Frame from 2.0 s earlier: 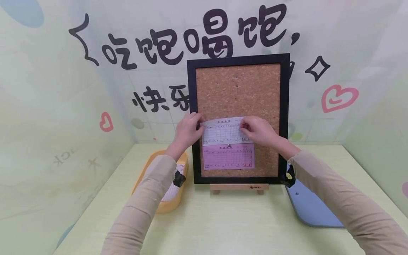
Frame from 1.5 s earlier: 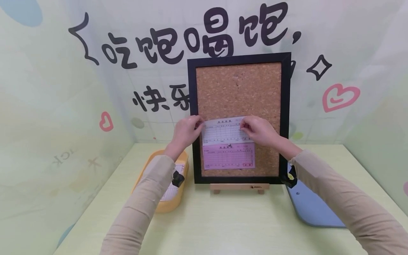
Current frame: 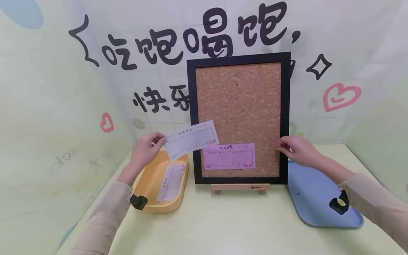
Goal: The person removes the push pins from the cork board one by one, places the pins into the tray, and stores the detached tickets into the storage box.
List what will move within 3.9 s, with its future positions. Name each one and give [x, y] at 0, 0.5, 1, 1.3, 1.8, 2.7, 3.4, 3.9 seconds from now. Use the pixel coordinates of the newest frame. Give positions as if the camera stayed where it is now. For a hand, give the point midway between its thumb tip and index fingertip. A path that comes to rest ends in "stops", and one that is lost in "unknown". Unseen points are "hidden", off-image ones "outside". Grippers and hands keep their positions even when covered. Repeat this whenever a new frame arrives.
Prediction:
white paper ticket: [192, 139] [176, 149] [165, 158] [161, 163] [162, 174] [163, 178] [171, 179] [173, 178]
left hand: [161, 138] [143, 151] [134, 164] [133, 169] [139, 177] [140, 183] [155, 186] [158, 186]
right hand: [273, 150] [284, 160] [291, 168] [293, 174] [296, 181] [295, 187] [296, 190] [298, 192]

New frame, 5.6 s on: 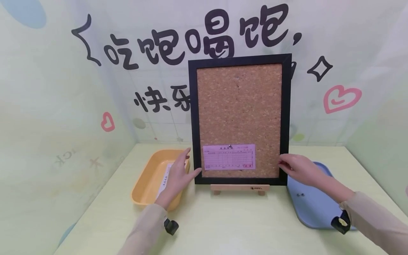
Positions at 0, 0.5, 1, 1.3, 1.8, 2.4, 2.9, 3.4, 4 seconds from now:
right hand: [273, 167] [260, 157] [243, 152] [234, 150] [226, 146] stops

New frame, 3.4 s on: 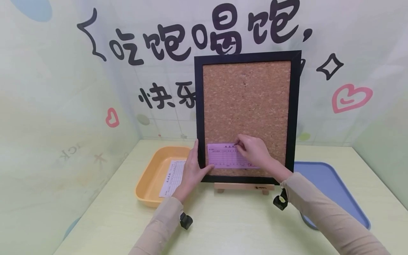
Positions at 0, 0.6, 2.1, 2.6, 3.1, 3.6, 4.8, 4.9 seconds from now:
right hand: [230, 146] [232, 146] [231, 145] [230, 145] [231, 146] [234, 149] [241, 154] [241, 154]

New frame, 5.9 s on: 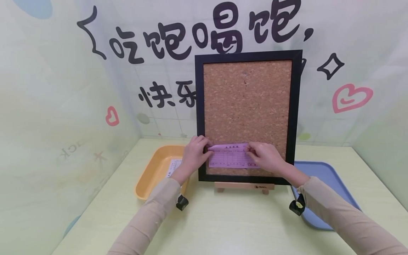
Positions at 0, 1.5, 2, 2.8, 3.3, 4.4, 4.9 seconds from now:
pink paper ticket: [234, 156] [234, 155] [235, 156] [222, 158] [197, 155] [166, 161] [169, 171]
left hand: [207, 149] [207, 149] [207, 148] [192, 150] [166, 151] [138, 165] [145, 175]
right hand: [241, 154] [242, 155] [244, 156] [263, 162] [279, 164] [295, 174] [299, 182]

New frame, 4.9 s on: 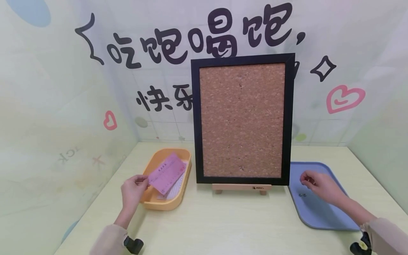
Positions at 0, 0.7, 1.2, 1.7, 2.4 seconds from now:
pink paper ticket: [167, 174] [172, 177] stops
small dark push pin: hidden [303, 186] [305, 188] [306, 192] [307, 194]
left hand: [143, 178] [152, 186] [155, 189] stops
right hand: [295, 182] [296, 185] [299, 189] [300, 193] [301, 196]

